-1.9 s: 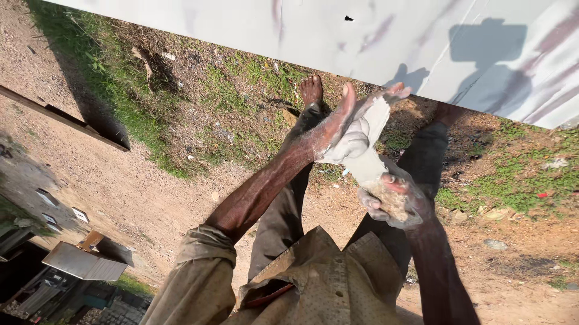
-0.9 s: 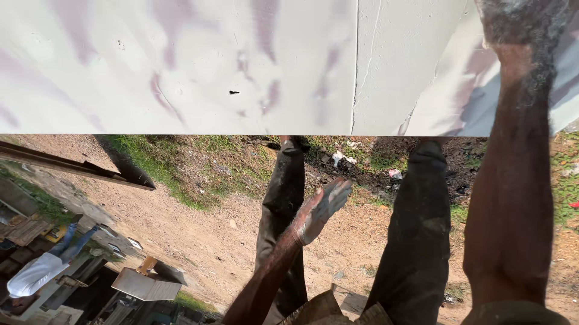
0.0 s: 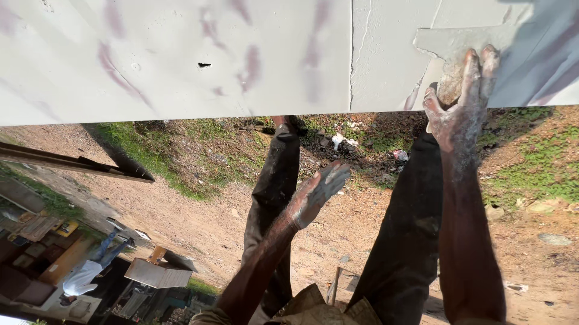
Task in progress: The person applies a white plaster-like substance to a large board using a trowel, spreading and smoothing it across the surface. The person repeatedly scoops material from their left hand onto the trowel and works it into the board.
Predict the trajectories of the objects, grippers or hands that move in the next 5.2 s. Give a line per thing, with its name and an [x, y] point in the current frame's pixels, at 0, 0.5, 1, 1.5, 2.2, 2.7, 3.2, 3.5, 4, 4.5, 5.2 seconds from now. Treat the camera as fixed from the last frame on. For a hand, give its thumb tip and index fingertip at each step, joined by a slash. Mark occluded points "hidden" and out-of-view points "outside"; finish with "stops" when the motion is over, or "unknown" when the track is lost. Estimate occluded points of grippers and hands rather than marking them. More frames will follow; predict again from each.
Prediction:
wide plaster-coated trowel: [459, 56] [386, 125] [373, 183] outside outside outside outside [382, 40] [427, 175] [515, 223] outside
left hand: [316, 172]/[337, 162] [315, 153]/[332, 140] [337, 129]/[378, 113] [284, 128]/[318, 114] [282, 143]/[315, 131] [274, 145]/[306, 133] [273, 148]/[306, 138] [270, 158]/[302, 146] [332, 133]/[346, 119] [446, 128]/[513, 90] [438, 62]/[507, 58]
right hand: [429, 94]/[471, 55] [362, 147]/[392, 128] [360, 222]/[379, 188] [348, 22]/outside outside outside outside [370, 89]/[391, 40] [445, 201]/[426, 177] [491, 272]/[543, 219] outside

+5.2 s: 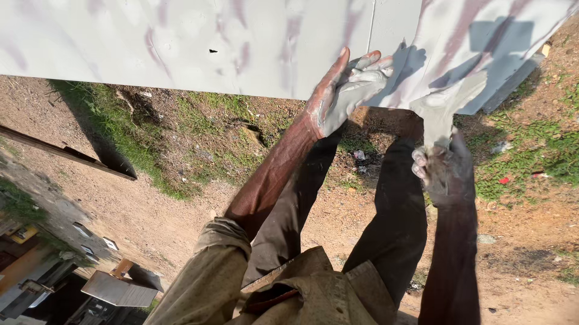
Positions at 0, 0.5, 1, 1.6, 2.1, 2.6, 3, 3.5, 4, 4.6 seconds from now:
wide plaster-coated trowel: [440, 117] hidden hidden [400, 98] [376, 123] [415, 157] [463, 154] [470, 101] [464, 73] [459, 47]
left hand: [335, 51]/[378, 59] [321, 141]/[340, 142] [327, 137]/[344, 141] [319, 134]/[334, 134] [327, 126]/[339, 124] [379, 119]/[408, 110] [420, 120]/[445, 115] [387, 116]/[390, 122] [363, 140]/[372, 140] [358, 146]/[375, 137]

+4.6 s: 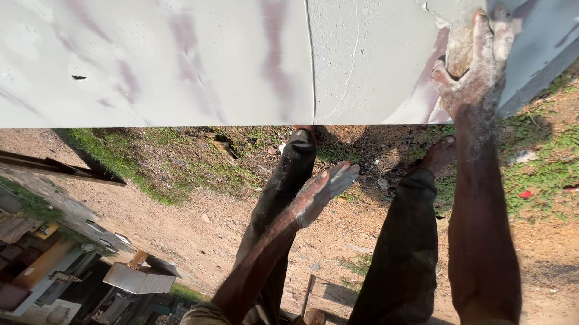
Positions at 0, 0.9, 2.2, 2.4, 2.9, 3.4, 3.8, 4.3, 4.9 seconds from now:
wide plaster-coated trowel: [463, 25] [368, 178] hidden hidden hidden outside outside [336, 84] [435, 216]
left hand: [313, 186]/[343, 165] [345, 134]/[371, 133] [270, 168]/[305, 165] [264, 168]/[301, 164] [286, 159]/[323, 158] [260, 164]/[297, 159] [262, 166]/[297, 163] [248, 178]/[282, 173] [321, 146]/[363, 148]
right hand: [435, 67]/[485, 15] [358, 207]/[378, 180] outside outside outside outside outside [327, 127]/[345, 87] [460, 259]/[404, 233]

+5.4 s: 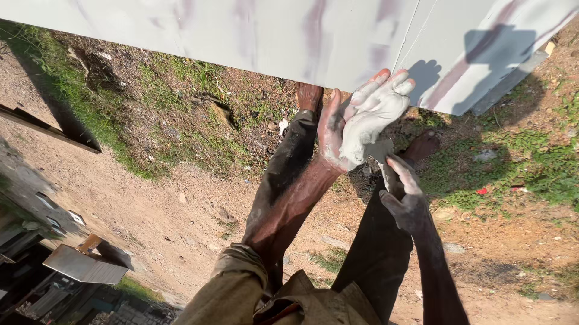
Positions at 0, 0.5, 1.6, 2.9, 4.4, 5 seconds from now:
wide plaster-coated trowel: [384, 158] [401, 197] hidden [367, 162] hidden [371, 138]
left hand: [334, 90]/[384, 77] [424, 123]/[430, 121] [376, 120]/[388, 119] [357, 125]/[371, 131] [356, 92]/[372, 97] [321, 126]/[338, 127]
right hand: [377, 189]/[389, 156] [441, 213]/[413, 206] unknown

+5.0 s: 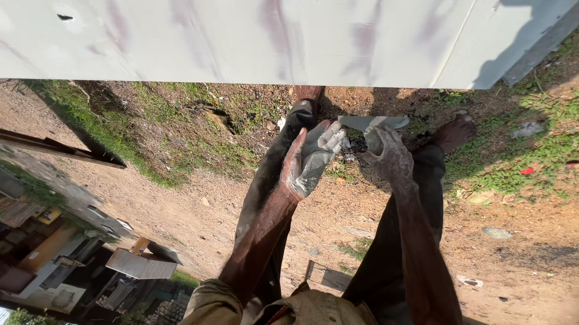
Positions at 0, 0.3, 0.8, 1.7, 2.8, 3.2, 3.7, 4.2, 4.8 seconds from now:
wide plaster-coated trowel: [374, 129] [455, 166] [481, 184] outside [486, 51] [421, 106] [438, 217] [494, 147] [562, 62]
left hand: [304, 131]/[329, 125] [375, 114]/[386, 107] [452, 113]/[504, 92] [403, 125]/[416, 128] [396, 117]/[404, 112] [376, 109]/[390, 101] [401, 143]/[401, 131] [450, 110]/[441, 101] [450, 91]/[445, 93]
right hand: [368, 150]/[388, 124] [444, 195]/[445, 168] [463, 235]/[499, 199] outside [454, 85]/[497, 54] [396, 129]/[431, 110] [482, 211]/[457, 175] outside outside

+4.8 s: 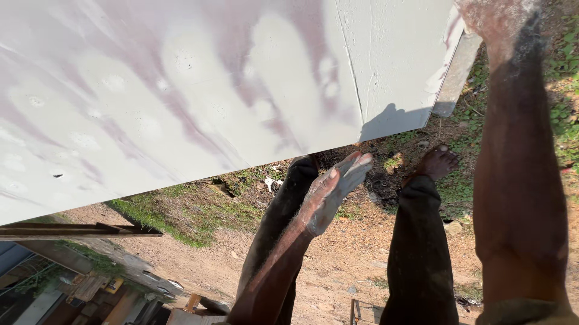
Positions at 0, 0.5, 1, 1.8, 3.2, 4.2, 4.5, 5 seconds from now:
wide plaster-coated trowel: [443, 113] [476, 23] [442, 29] [399, 137] [429, 53] [361, 225] [360, 227] [421, 204]
left hand: [335, 170]/[357, 156] [342, 177]/[364, 160] [331, 181]/[356, 162] [346, 211]/[362, 185] [343, 187]/[364, 167] [328, 180]/[360, 162] [303, 180]/[342, 156] [289, 155]/[338, 144]
right hand: [461, 23]/outside [450, 55]/[481, 19] [426, 50]/[457, 4] [382, 157]/[406, 138] [411, 72]/[431, 26] [357, 258]/[368, 224] [356, 261]/[367, 226] [433, 237]/[413, 211]

